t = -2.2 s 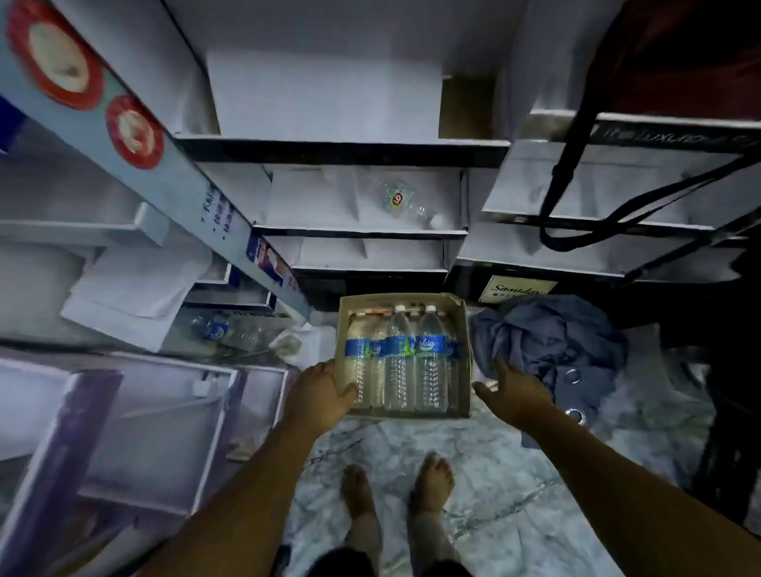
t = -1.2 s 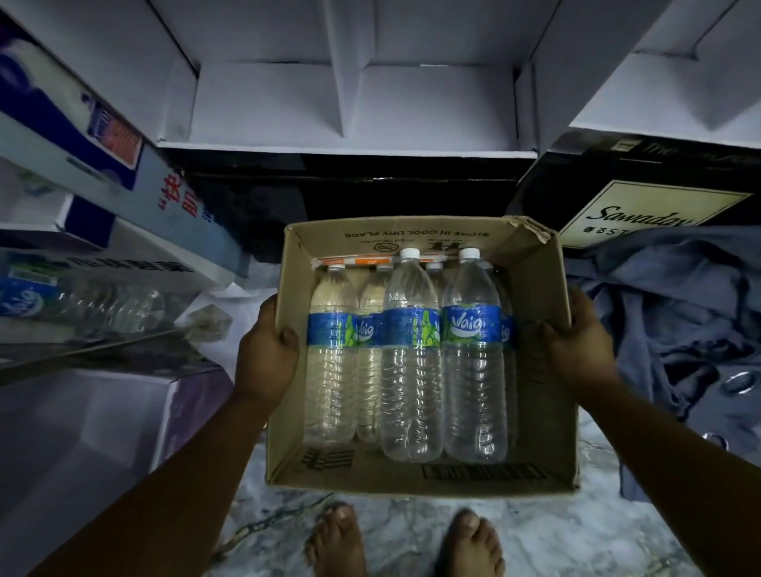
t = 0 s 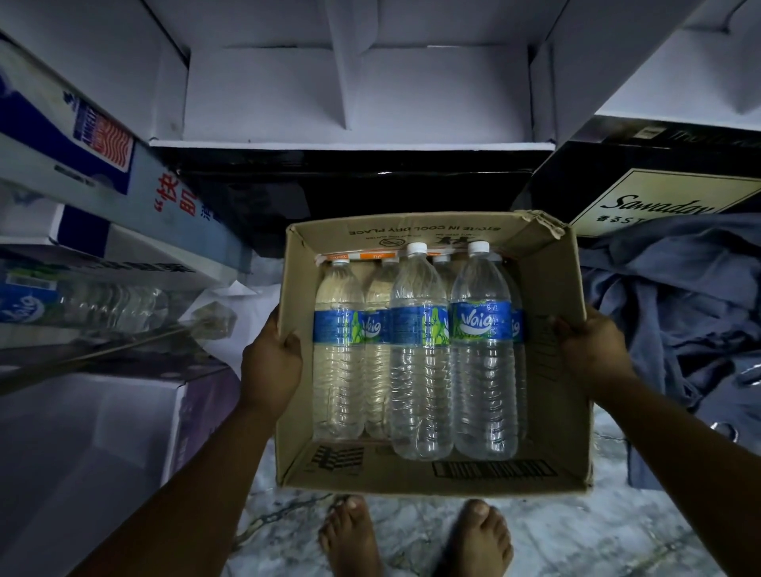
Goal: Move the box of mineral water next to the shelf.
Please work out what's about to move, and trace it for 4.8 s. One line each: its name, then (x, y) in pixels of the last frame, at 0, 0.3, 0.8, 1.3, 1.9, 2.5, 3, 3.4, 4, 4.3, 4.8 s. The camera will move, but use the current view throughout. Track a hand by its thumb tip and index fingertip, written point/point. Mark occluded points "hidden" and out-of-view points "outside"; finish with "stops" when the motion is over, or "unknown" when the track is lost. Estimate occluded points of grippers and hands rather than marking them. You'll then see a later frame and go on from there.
open cardboard box of water bottles: (434, 352) (436, 352) (434, 351) (434, 357) (464, 446) hidden hidden hidden hidden hidden hidden
clear water bottle with blue label: (420, 353) (420, 353) (421, 352) (421, 356) (439, 428) hidden hidden hidden hidden hidden hidden
clear water bottle with blue label: (483, 352) (483, 352) (483, 351) (483, 356) (539, 428) hidden hidden hidden hidden hidden hidden
left hand: (293, 330)/(282, 305) (299, 341)/(291, 304) (295, 334)/(283, 307) (288, 342)/(289, 326) (222, 401)/(227, 375) unknown
right hand: (550, 318)/(551, 315) (550, 324)/(546, 315) (544, 319)/(548, 313) (563, 335)/(559, 331) (687, 425)/(674, 406) unknown

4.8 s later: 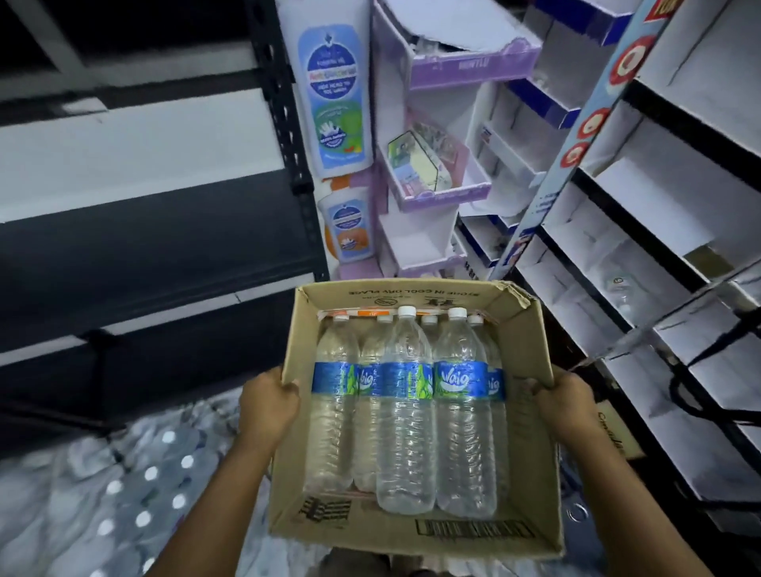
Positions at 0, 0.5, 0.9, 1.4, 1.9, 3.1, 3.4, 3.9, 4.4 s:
open cardboard box of water bottles: (415, 418) (351, 492) (293, 503) (299, 463) (309, 434) (310, 403) stops
clear water bottle with blue label: (405, 410) (336, 491) (280, 501) (290, 460) (303, 434) (305, 408) stops
clear water bottle with blue label: (463, 413) (397, 473) (341, 482) (331, 446) (331, 425) (329, 399) stops
left hand: (291, 378)/(291, 378) (198, 500)/(205, 498) (147, 513)/(151, 514) (199, 478)/(199, 478) (238, 443)/(241, 443) (249, 405)/(251, 408) (250, 405)/(249, 406) (250, 405)/(250, 409) (278, 397)/(272, 386)
right hand: (534, 383)/(533, 371) (460, 423)/(458, 415) (401, 431)/(403, 425) (372, 410)/(372, 403) (362, 397)/(361, 394) (352, 370)/(353, 371) (352, 370)/(353, 372) (348, 370)/(352, 371) (332, 371)/(337, 364)

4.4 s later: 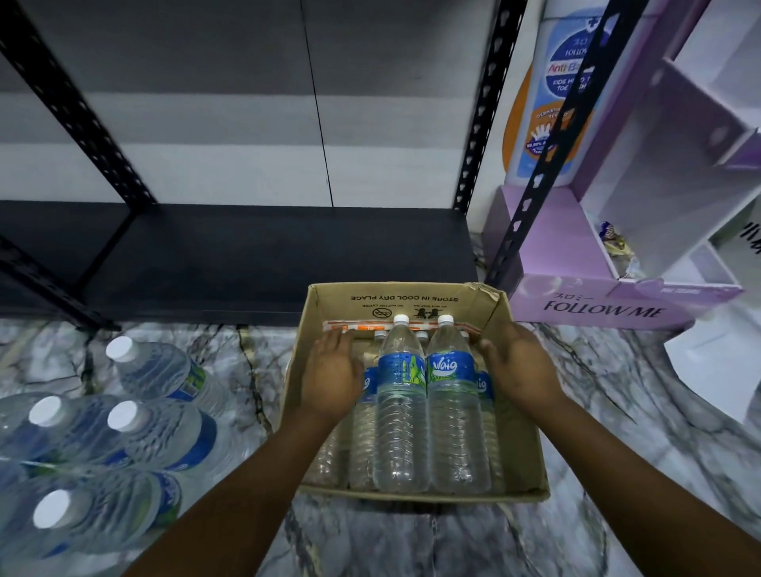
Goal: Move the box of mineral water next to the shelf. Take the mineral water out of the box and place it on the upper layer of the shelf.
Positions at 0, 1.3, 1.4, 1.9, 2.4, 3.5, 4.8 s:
clear water bottle with blue label: (401, 404) (401, 408) (401, 407) (400, 402) (405, 402) (407, 404) (387, 380)
clear water bottle with blue label: (454, 406) (454, 409) (454, 408) (454, 402) (461, 404) (465, 406) (494, 385)
left hand: (355, 355)/(350, 329) (421, 345)/(390, 330) (422, 345)/(392, 330) (417, 350)/(386, 315) (428, 360)/(398, 314) (431, 363)/(394, 309) (414, 336)/(374, 272)
right hand: (485, 340)/(495, 331) (432, 340)/(443, 335) (431, 340)/(442, 334) (427, 340)/(442, 310) (443, 346)/(456, 308) (448, 362)/(467, 314) (458, 330)/(495, 276)

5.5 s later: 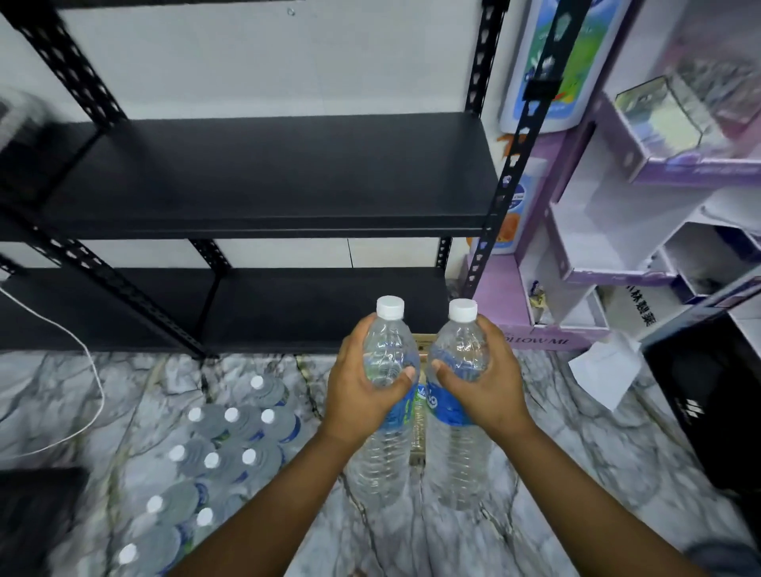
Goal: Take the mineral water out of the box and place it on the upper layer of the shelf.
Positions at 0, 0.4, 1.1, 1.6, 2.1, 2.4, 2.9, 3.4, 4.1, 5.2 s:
clear water bottle with blue label: (385, 403) (376, 425) (352, 458) hidden hidden hidden hidden hidden hidden hidden
clear water bottle with blue label: (458, 404) (484, 427) (586, 468) hidden hidden hidden hidden hidden hidden hidden
left hand: (411, 369)/(380, 314) (410, 373)/(361, 294) (434, 356)/(338, 191) unknown
right hand: (435, 362)/(463, 313) (448, 363)/(491, 293) (513, 352)/(604, 216) unknown

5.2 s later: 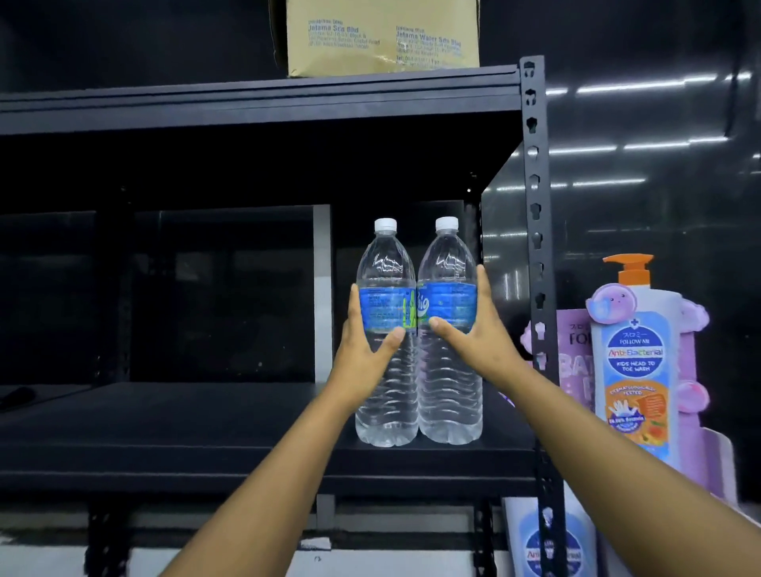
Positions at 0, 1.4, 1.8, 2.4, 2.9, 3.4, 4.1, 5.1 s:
clear water bottle with blue label: (449, 332) (432, 325) stops
left hand: (407, 325)/(355, 281) (391, 374)/(368, 324) (393, 365)/(374, 323) (390, 360)/(371, 322) (403, 344)/(367, 311) (394, 340)/(367, 312) (404, 351)/(365, 312) (401, 352)/(368, 311)
right hand: (427, 320)/(481, 261) (422, 365)/(452, 312) (423, 355)/(441, 313) (419, 351)/(441, 313) (409, 336)/(449, 311) (408, 339)/(443, 314) (407, 345)/(446, 310) (416, 344)/(444, 316)

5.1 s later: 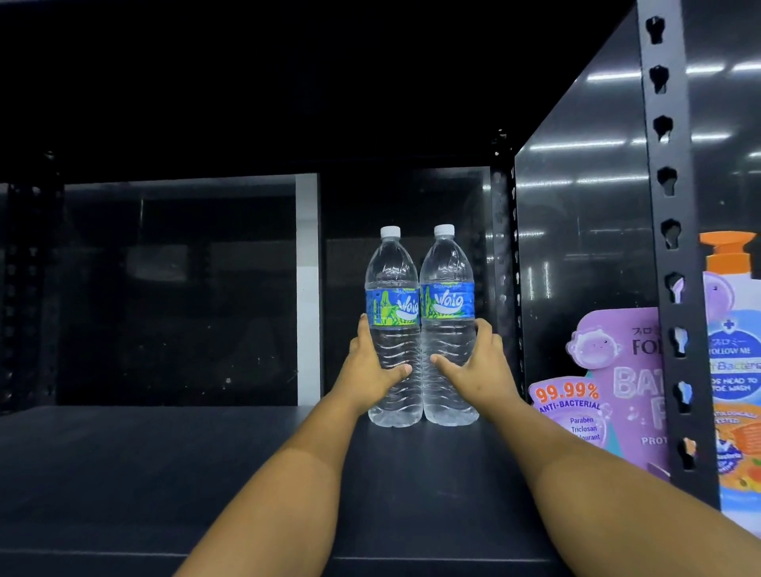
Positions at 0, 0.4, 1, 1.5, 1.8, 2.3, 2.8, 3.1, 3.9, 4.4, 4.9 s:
left hand: (412, 367)/(365, 312) (401, 370)/(369, 318) (409, 378)/(363, 319) (412, 379)/(368, 320) (405, 386)/(361, 324) (407, 439)/(393, 413) (401, 463)/(375, 435) (408, 495)/(376, 455) outside outside unknown
right hand: (433, 357)/(471, 318) (437, 358)/(468, 321) (430, 365)/(468, 321) (430, 365)/(470, 319) (436, 366)/(479, 320) (432, 431)/(456, 404) (431, 466)/(458, 439) (458, 499)/(476, 459) outside outside unknown

